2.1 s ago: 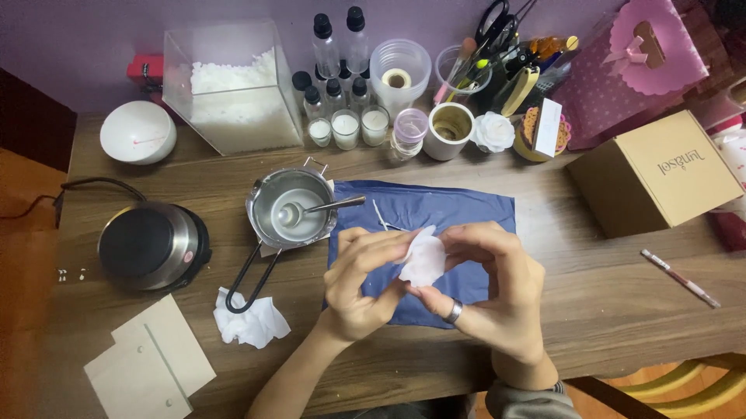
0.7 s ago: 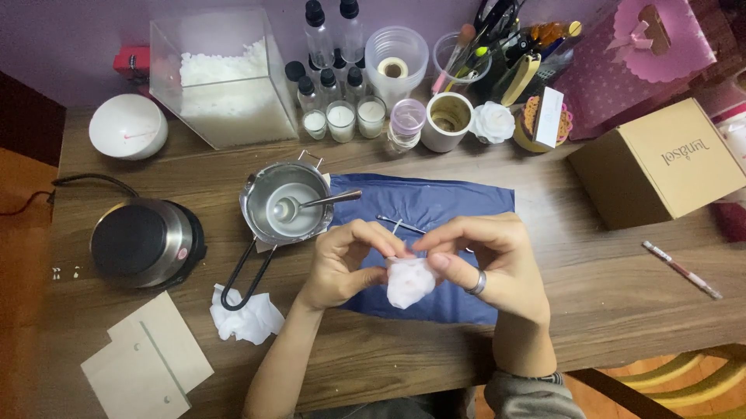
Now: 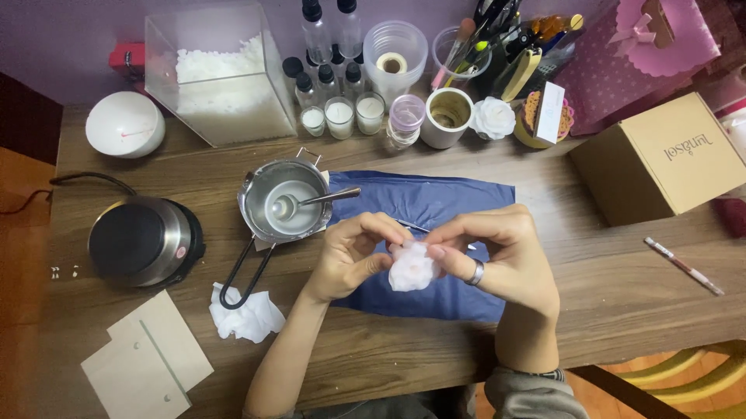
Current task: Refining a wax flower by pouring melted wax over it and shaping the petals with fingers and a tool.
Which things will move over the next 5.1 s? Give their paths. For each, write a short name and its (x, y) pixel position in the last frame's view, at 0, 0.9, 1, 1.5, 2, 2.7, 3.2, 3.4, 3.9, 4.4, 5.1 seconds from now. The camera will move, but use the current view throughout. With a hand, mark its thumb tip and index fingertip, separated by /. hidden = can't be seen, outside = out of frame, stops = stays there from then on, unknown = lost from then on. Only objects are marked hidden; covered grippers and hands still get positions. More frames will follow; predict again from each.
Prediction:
pale pink-white wax flower with wick: (413, 267) (418, 260) (414, 260) (409, 264) (409, 284) (415, 293) (420, 297) (423, 297) (414, 291) (420, 297) (425, 315)
left hand: (398, 261)/(401, 243) (405, 262)/(403, 238) (401, 262)/(400, 232) (399, 268)/(400, 247) (389, 276)/(397, 264) (402, 288)/(412, 271) (407, 291)/(418, 276) (412, 294)/(419, 276) (401, 293)/(407, 274) (407, 295)/(410, 280) (408, 307)/(408, 294)
right hand: (429, 249)/(424, 249) (434, 234)/(429, 232) (441, 237)/(432, 233) (441, 257)/(430, 227) (435, 272)/(433, 242) (432, 270)/(438, 277) (433, 268)/(437, 272) (427, 267)/(438, 280) (441, 273)/(441, 282) (436, 276)/(440, 282) (431, 284)/(442, 295)

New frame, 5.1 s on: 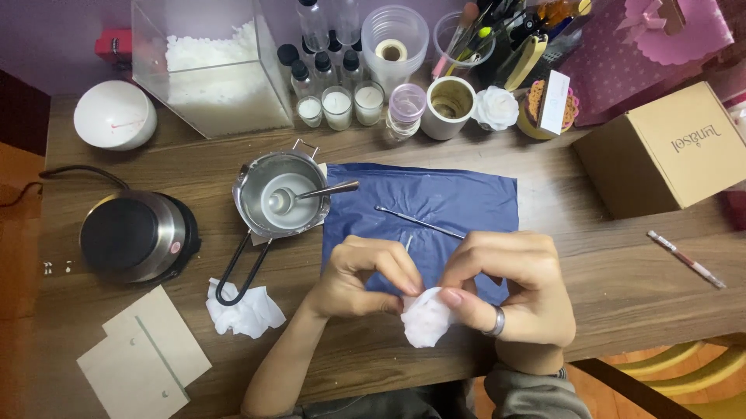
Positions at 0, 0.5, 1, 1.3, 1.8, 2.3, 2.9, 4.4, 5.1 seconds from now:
pale pink-white wax flower with wick: (428, 318) (431, 316) (431, 318) (426, 314) (387, 245) (384, 225) (403, 245) (401, 272) (398, 279)
left hand: (410, 309)/(409, 295) (410, 310)/(421, 291) (417, 312)/(421, 297) (409, 305)/(418, 294) (352, 242)/(388, 222) (368, 228)/(387, 212) (381, 250)/(392, 224) (390, 281)/(392, 254) (391, 283)/(386, 262)
right hand: (435, 287)/(446, 298) (441, 291)/(440, 294) (446, 287)/(441, 293) (449, 294)/(438, 287) (430, 232)/(431, 225) (422, 255)/(411, 249) (437, 250)/(433, 272) (443, 266)/(436, 285) (440, 263)/(434, 272)

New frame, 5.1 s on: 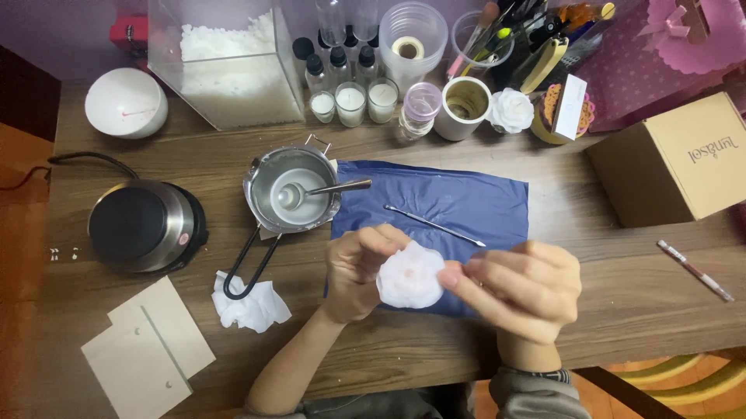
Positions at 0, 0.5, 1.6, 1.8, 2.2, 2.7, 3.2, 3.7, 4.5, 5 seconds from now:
pale pink-white wax flower with wick: (410, 277) (414, 258) (418, 270) (412, 270) (406, 271) (418, 280) (419, 281) (415, 276) (416, 281) (414, 273)
left hand: (403, 281)/(398, 259) (416, 263)/(408, 245) (418, 275)/(412, 255) (413, 273)/(405, 252) (406, 275)/(396, 252) (413, 285)/(407, 263) (413, 287)/(409, 262) (411, 285)/(406, 259) (416, 285)/(412, 259) (409, 273)/(416, 245)
right hand: (454, 263)/(448, 271) (449, 231)/(436, 230) (440, 256)/(437, 264) (454, 244)/(450, 270) (432, 277)/(434, 279) (440, 265)/(443, 284) (440, 274)/(444, 284) (434, 286)/(439, 285) (438, 272)/(442, 285) (440, 253)/(442, 273)

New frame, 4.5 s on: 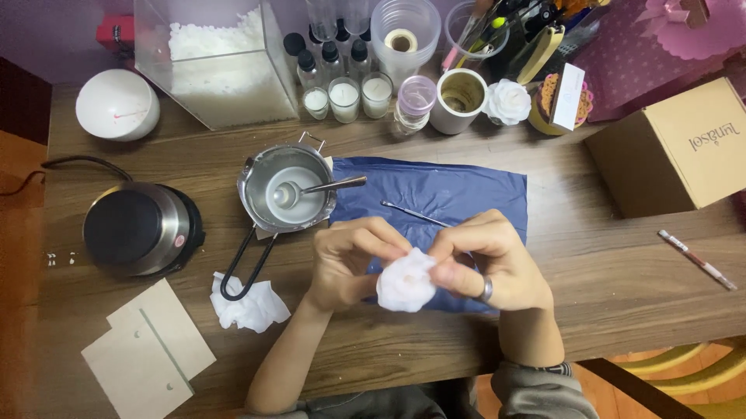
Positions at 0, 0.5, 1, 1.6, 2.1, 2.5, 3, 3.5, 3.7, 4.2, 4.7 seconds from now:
pale pink-white wax flower with wick: (407, 280) (405, 272) (404, 273) (397, 263) (398, 281) (399, 283) (401, 283) (408, 282) (406, 281) (409, 282) (392, 274)
left hand: (407, 284)/(403, 258) (401, 272)/(407, 243) (398, 272)/(406, 244) (392, 271)/(389, 242) (394, 282)/(385, 259) (397, 283)/(392, 261) (402, 279)/(400, 259) (403, 284)/(404, 258) (402, 282)/(402, 258) (401, 282)/(401, 258) (388, 258)/(379, 255)
right hand: (428, 271)/(434, 283) (430, 252)/(433, 271) (427, 258)/(428, 271) (412, 298)/(428, 290) (421, 278)/(425, 292) (424, 275)/(426, 290) (427, 273)/(425, 281) (433, 269)/(431, 265) (435, 267)/(429, 260) (439, 266)/(421, 258) (445, 294)/(428, 284)

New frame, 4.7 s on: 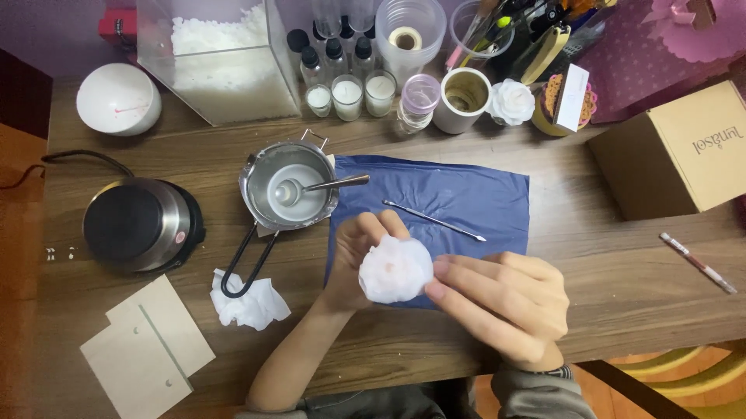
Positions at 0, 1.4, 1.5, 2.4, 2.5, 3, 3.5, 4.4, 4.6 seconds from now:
pale pink-white wax flower with wick: (395, 270) (402, 299) (402, 299) (420, 309) (424, 310) (422, 281) (420, 273) (393, 255) (395, 258)
left hand: (390, 254)/(382, 251) (389, 299)/(384, 275) (390, 297)/(384, 276) (410, 300)/(405, 286) (412, 300)/(410, 287) (410, 279)/(408, 260) (414, 277)/(412, 251) (384, 245)/(392, 235) (384, 244)/(397, 236)
right hand: (449, 290)/(432, 280) (463, 322)/(434, 313) (466, 320)/(434, 313) (454, 303)/(452, 291) (452, 303)/(451, 289) (443, 261)/(440, 259) (440, 248)/(441, 257) (434, 256)/(417, 278) (437, 258)/(421, 278)

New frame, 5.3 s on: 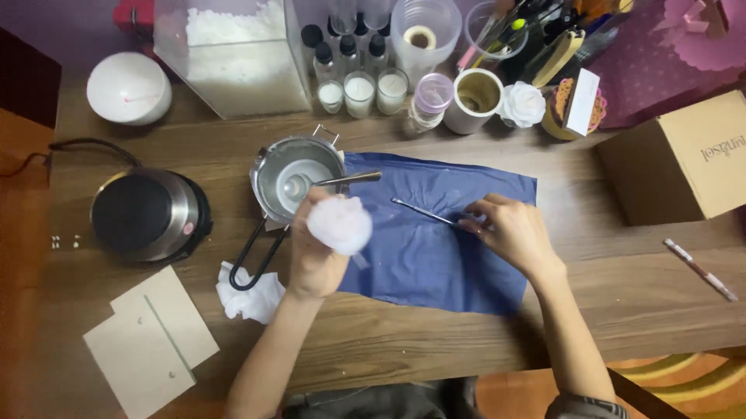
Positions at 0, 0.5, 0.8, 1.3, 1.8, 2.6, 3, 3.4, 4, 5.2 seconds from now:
pale pink-white wax flower with wick: (339, 225) (267, 238) (252, 253) (237, 259) (238, 257) (255, 255) (311, 236) (350, 224) (346, 223) (191, 230)
thin double-ended metal sculpting tool: (441, 218) (446, 211) (485, 201) (361, 204) (327, 213) (354, 202) (513, 177) (532, 214) (527, 234) (320, 202)
left hand: (342, 245)/(332, 212) (269, 251)/(260, 233) (254, 264)/(240, 238) (238, 265)/(228, 248) (236, 266)/(229, 249) (262, 264)/(247, 250) (304, 257)/(285, 230) (344, 247)/(330, 207) (332, 243)/(332, 201) (190, 262)/(177, 199)
right hand: (467, 222)/(471, 215) (458, 222)/(461, 219) (494, 217)/(494, 212) (357, 202)/(352, 200) (328, 216)/(320, 211) (364, 195)/(354, 197) (571, 179)/(549, 175) (610, 208)/(576, 212) (610, 237)/(581, 240) (330, 209)/(325, 204)

